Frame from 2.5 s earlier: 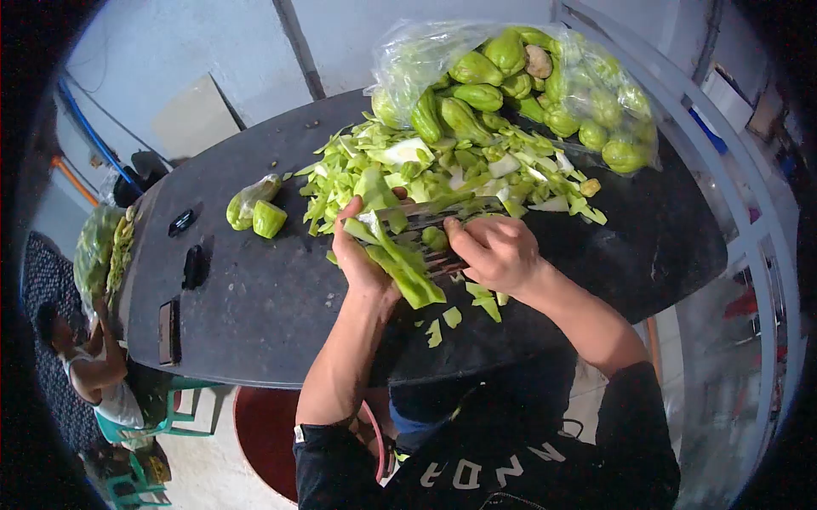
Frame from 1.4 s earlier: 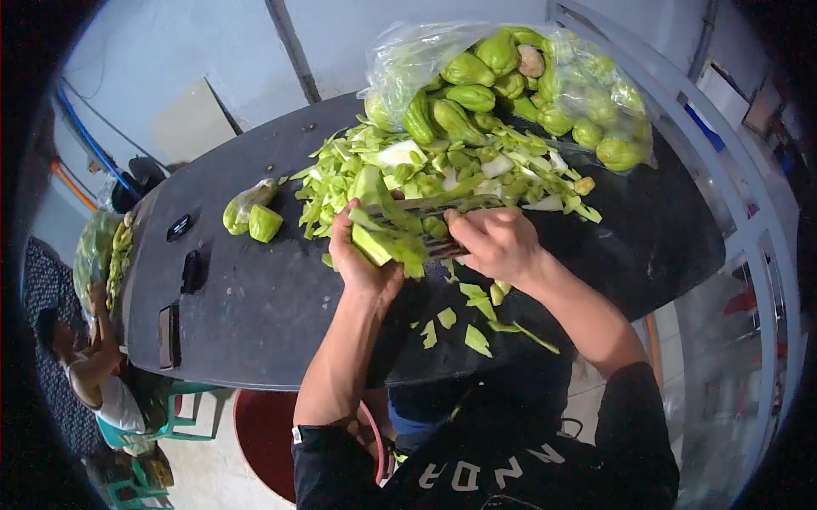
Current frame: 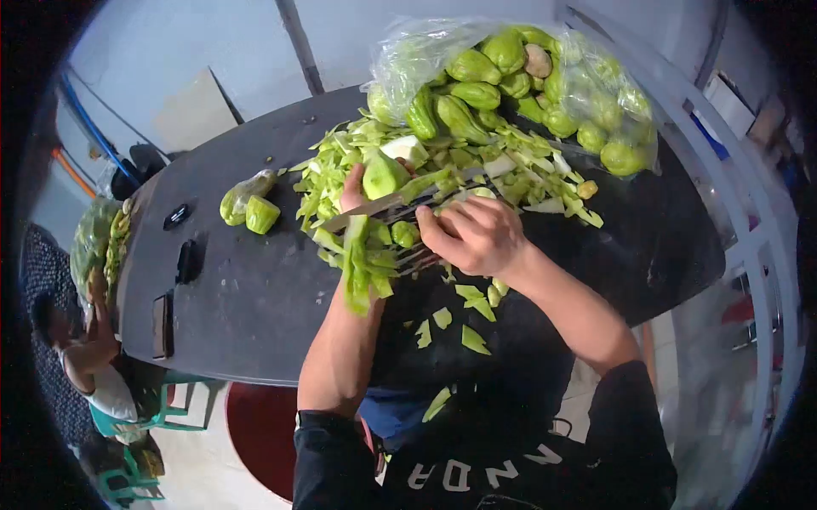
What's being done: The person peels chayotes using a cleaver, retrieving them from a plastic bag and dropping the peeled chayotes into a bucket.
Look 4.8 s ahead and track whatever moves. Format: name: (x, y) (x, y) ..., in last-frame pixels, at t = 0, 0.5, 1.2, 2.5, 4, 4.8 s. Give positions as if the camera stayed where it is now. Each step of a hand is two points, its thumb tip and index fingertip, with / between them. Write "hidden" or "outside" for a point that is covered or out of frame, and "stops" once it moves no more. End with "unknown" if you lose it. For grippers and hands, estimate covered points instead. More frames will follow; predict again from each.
cleaver with wooden handle: (408, 224) (437, 208) (454, 176) (456, 190) (457, 181) (458, 180)
pale green chayote: (383, 182) (382, 181) (404, 198) (402, 202) (410, 199) (417, 202)
left hand: (355, 164)/(395, 158) (354, 160)/(387, 154) (380, 164)/(408, 157) (382, 162)/(409, 154) (383, 161)/(411, 156) (392, 162)/(422, 163)
right hand: (440, 227)/(425, 213) (467, 208)/(462, 201) (482, 190)/(479, 185) (487, 208)/(483, 195) (491, 201)/(496, 193) (490, 202)/(493, 188)

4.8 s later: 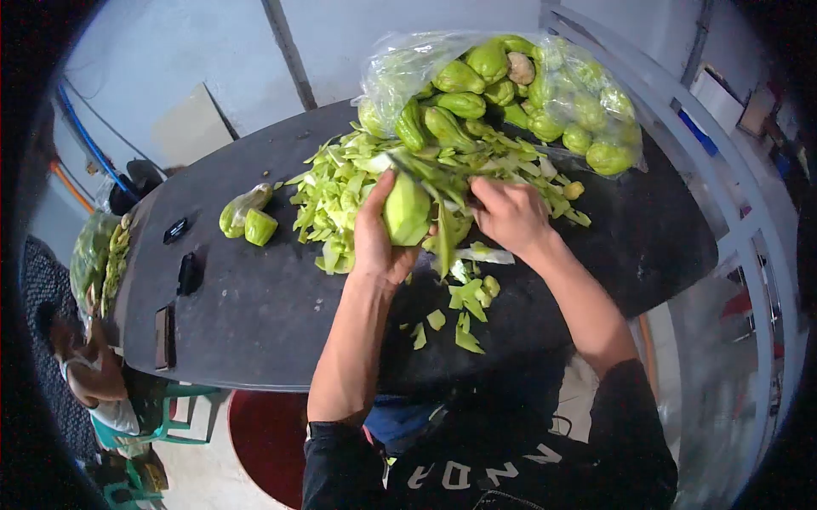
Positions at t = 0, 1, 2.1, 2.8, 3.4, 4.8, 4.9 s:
cleaver with wooden handle: (444, 186) (426, 221) (450, 176) (418, 232) (436, 196) (472, 147) (472, 153)
pale green chayote: (406, 208) (375, 197) (396, 201) (366, 202) (372, 206) (386, 205) (399, 213)
left hand: (381, 172)/(409, 171) (346, 180)/(380, 173) (374, 172)/(406, 170) (336, 185)/(367, 175) (343, 174)/(376, 157) (364, 174)/(376, 169) (399, 182)/(381, 157)
right hand: (477, 206)/(478, 192) (459, 224)/(451, 211) (474, 205)/(482, 189) (452, 236)/(443, 221) (469, 217)/(461, 200) (495, 188)/(502, 171) (491, 194)/(500, 173)

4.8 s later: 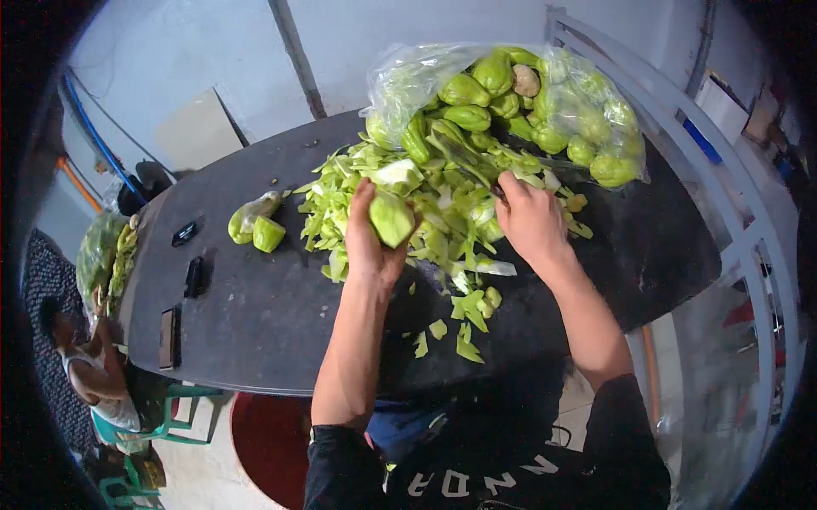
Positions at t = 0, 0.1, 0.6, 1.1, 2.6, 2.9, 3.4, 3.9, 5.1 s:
cleaver with wooden handle: (475, 161) (475, 167) (492, 168) (484, 170) (412, 200) (416, 207) (415, 209) (428, 211) (419, 221)
pale green chayote: (391, 217) (403, 225) (407, 216) (411, 208) (381, 192) (391, 194) (397, 198) (413, 203) (414, 223)
left hand: (370, 186)/(382, 182) (403, 195)/(386, 170) (466, 242)/(491, 180) (423, 210)/(413, 152) (350, 172)/(366, 166) (364, 168)/(377, 167) (364, 172)/(383, 170) (376, 176)/(381, 172) (370, 180)/(385, 184)
right hand: (497, 201)/(504, 185) (493, 207)/(502, 187) (505, 201)/(515, 182) (498, 209)/(514, 190) (435, 233)/(447, 229) (446, 240)/(455, 235) (445, 244)/(454, 239) (446, 240)/(455, 237) (442, 253)/(450, 241)

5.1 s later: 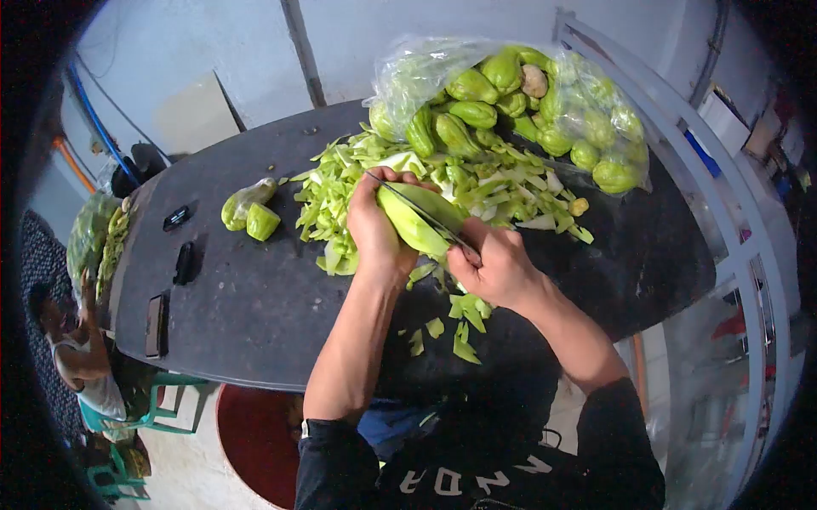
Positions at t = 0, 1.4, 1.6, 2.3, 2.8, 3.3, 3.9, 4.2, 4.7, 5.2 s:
cleaver with wooden handle: (425, 215) (464, 204) (463, 206) (449, 226) (520, 181) (493, 183) (448, 216) (443, 224) (445, 219) (447, 216)
pale green chayote: (419, 218) (441, 199) (440, 200) (449, 212) (414, 193) (382, 178) (378, 187) (370, 185) (383, 191) (406, 201)
peeled chayote half: hidden hidden hidden hidden (523, 158) (517, 173) (511, 189) stops
left hand: (375, 171)/(391, 175) (431, 188)/(447, 181) (429, 186)/(449, 181) (434, 182)/(456, 191) (363, 173)/(400, 168) (346, 184)/(371, 161) (350, 170)/(382, 149) (336, 165)/(368, 150) (356, 167)/(389, 153) (376, 177)/(420, 168)
right hand: (447, 250)/(456, 238) (443, 256)/(463, 246) (442, 256)/(461, 245) (439, 253)/(449, 248) (514, 179)/(522, 185) (509, 176)/(511, 201) (463, 218)/(473, 234) (459, 226)/(474, 242) (459, 221)/(476, 245) (459, 219)/(473, 244)

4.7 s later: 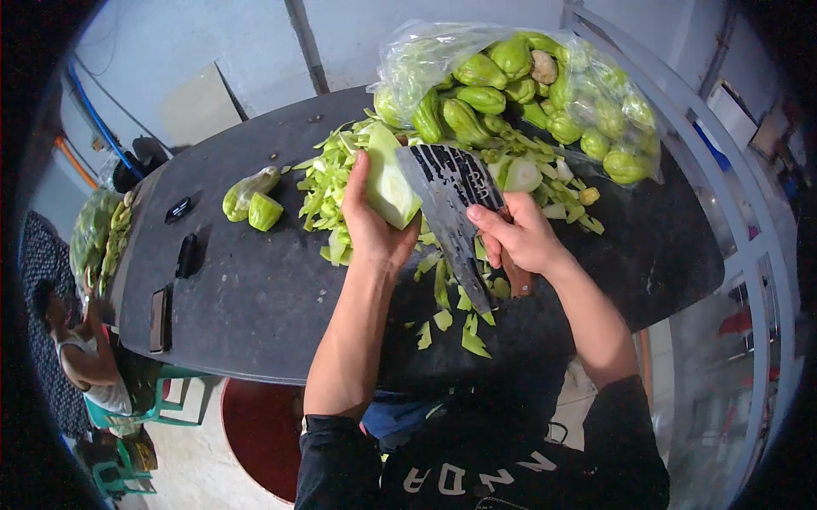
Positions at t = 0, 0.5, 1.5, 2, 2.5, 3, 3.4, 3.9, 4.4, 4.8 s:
cleaver with wooden handle: (454, 208) (457, 205) (397, 231) (418, 206) (470, 177) (462, 180) (544, 119) (584, 115) (589, 128) (590, 129)
pale green chayote: (389, 178) (414, 189) (352, 181) (381, 168) (397, 175) (406, 185) (290, 230) hidden hidden hidden
left hand: (360, 153)/(395, 139) (382, 164)/(429, 154) (301, 196)/(325, 147) (362, 171)/(372, 138) (363, 159)/(399, 143) (421, 170)/(415, 149) (273, 225)/(277, 201) (268, 375)/(274, 374) (340, 343)/(335, 332) (530, 188)/(538, 158)
right hand: (469, 210)/(487, 235) (470, 208)/(484, 234) (445, 269)/(452, 255) (447, 248)/(461, 240) (485, 203)/(498, 207) (500, 212)/(513, 204) (560, 164)/(567, 171) (592, 138)/(597, 153) (593, 149)/(594, 160) (596, 150)/(602, 162)

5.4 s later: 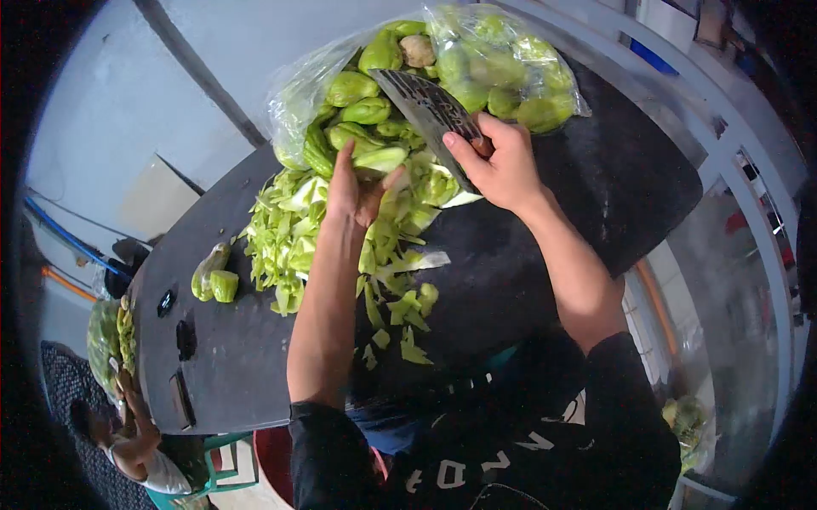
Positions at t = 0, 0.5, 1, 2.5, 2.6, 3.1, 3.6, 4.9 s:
cleaver with wooden handle: (434, 117) (366, 187) (327, 233) (338, 244) (332, 247) (292, 278) (293, 283) (343, 211)
peeled chayote half: (379, 162) (315, 194) (281, 235) (291, 245) (291, 247) (259, 252) (256, 256) (279, 240)
left hand: (350, 138)/(376, 142) (286, 179)/(312, 170) (241, 230)/(256, 203) (246, 229)/(278, 204) (249, 230)/(280, 206) (223, 264)/(240, 233) (224, 274)/(241, 238) (239, 233)/(274, 206)
right hand: (450, 137)/(473, 150) (380, 187)/(400, 203) (338, 223)/(355, 234) (345, 245)/(368, 253) (341, 244)/(369, 256) (339, 290)/(334, 280) (336, 299)/(332, 288) (361, 225)/(379, 223)

